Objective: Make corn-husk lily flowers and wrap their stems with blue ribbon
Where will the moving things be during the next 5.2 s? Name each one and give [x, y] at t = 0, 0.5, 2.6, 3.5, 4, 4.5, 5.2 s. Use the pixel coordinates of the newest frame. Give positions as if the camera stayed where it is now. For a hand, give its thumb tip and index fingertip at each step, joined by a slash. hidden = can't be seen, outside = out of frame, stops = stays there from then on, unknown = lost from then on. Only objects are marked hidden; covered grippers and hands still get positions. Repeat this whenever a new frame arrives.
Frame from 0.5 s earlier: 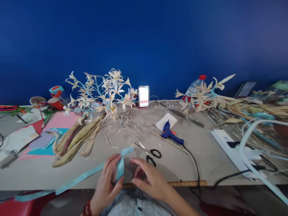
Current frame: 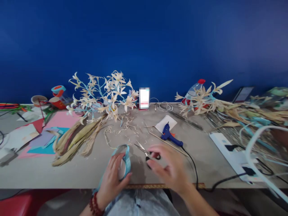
light blue ribbon spool: [122, 163] [131, 170] [74, 161] [123, 154] [101, 153] [77, 165] [67, 190]
length of light blue ribbon: hidden hidden [132, 169] [129, 189] [168, 168] [204, 154] [200, 124]
left hand: [127, 172]/[125, 154] [128, 176]/[125, 156] [67, 162]/[70, 153] [121, 156]/[120, 148] [99, 152]/[96, 145] [82, 163]/[77, 149] [66, 187]/[71, 172]
right hand: [150, 165]/[149, 156] [134, 167]/[133, 156] [171, 191]/[165, 177] [126, 175]/[126, 175] [173, 166]/[175, 171] [210, 137]/[212, 137] [214, 105]/[217, 102]

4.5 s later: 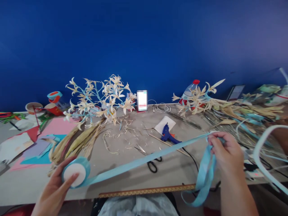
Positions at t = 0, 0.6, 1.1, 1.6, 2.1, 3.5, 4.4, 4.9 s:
light blue ribbon spool: [76, 173] [65, 203] [74, 197] [82, 191] [90, 185] [103, 177] [86, 182] [101, 181]
length of light blue ribbon: [205, 153] [198, 122] [137, 109] [142, 130] [137, 131] [138, 135] [136, 138] [136, 138]
black-handled scissors: [149, 158] [149, 158] [149, 158] [149, 158] [149, 158] [149, 158] [148, 158] [169, 170]
left hand: [81, 171]/[75, 156] [64, 199]/[69, 182] unknown
right hand: [209, 136]/[211, 135] [210, 103]/[213, 101] [158, 80]/[152, 76] [148, 102]/[146, 99] [140, 126]/[137, 118] [128, 166]/[123, 157] [156, 165]/[155, 160] [174, 176]/[175, 174]

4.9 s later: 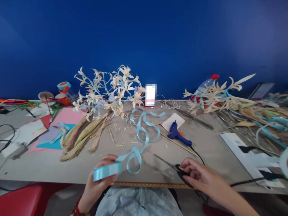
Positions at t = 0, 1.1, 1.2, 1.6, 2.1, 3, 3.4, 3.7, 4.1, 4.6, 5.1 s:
light blue ribbon spool: [108, 172] [114, 170] [114, 168] [113, 199] [109, 186] [123, 188] [122, 187] [121, 187] [121, 184] [127, 185] [130, 188]
black-handled scissors: [176, 167] [159, 144] [163, 142] [161, 129] [157, 151] [139, 178] [139, 181] [139, 180] [143, 179] [144, 186] [143, 183]
left hand: [115, 173]/[116, 167] [121, 171]/[119, 163] [118, 169]/[115, 160] [111, 197]/[120, 185] [108, 186]/[114, 178] [124, 197]/[124, 187] [124, 197]/[123, 187] [123, 197]/[123, 187] [119, 193]/[122, 181] [126, 198]/[129, 183] [129, 200]/[129, 186]
right hand: [180, 175]/[182, 173] [149, 149]/[155, 149] [152, 146]/[158, 146] [152, 134]/[158, 133] [154, 155]/[156, 152] [141, 189]/[146, 185] [138, 193]/[147, 187] [138, 194]/[147, 187] [145, 190]/[149, 184] [146, 200]/[148, 188] [150, 195]/[146, 187]

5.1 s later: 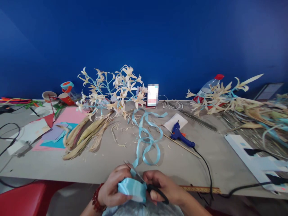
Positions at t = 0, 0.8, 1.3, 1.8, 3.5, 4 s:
light blue ribbon spool: [132, 190] [133, 189] [132, 186] [101, 155] hidden hidden
black-handled scissors: [146, 185] [147, 179] [156, 165] [164, 161] [160, 155] [163, 157]
left hand: [132, 201]/[131, 187] [132, 200]/[131, 186] [129, 194]/[130, 182] [94, 154]/[97, 145] [81, 145]/[86, 143] [130, 141]/[132, 137]
right hand: [154, 197]/[149, 189] [157, 187]/[147, 187] [155, 176]/[156, 173] [172, 169]/[170, 161] [167, 161]/[169, 157] [174, 159]/[171, 157]

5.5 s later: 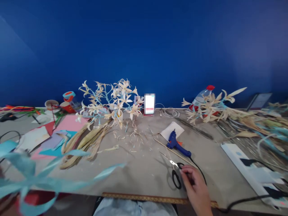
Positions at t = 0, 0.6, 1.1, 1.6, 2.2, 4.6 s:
length of light blue ribbon: hidden hidden [64, 142] [62, 149] [62, 149] [65, 152]
black-handled scissors: [175, 166] [169, 167] [169, 165] [163, 164] stops
single corn-husk lily: hidden hidden hidden hidden [136, 130] [138, 159]
right hand: [184, 172]/[183, 172] [180, 172]/[180, 172] [179, 170]/[178, 170] [177, 165]/[175, 163] [138, 133]/[137, 133] [137, 162]/[139, 162]

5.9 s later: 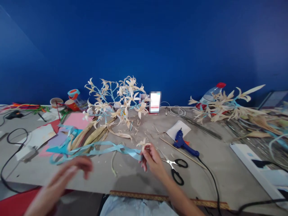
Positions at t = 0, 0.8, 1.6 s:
single corn-husk lily: [144, 145] [140, 158] [144, 160]
left hand: [77, 167]/[85, 164] [112, 148]/[112, 146] [112, 146]/[118, 142]
right hand: [143, 149]/[143, 151] [141, 163]/[141, 165] [144, 165]/[142, 167]

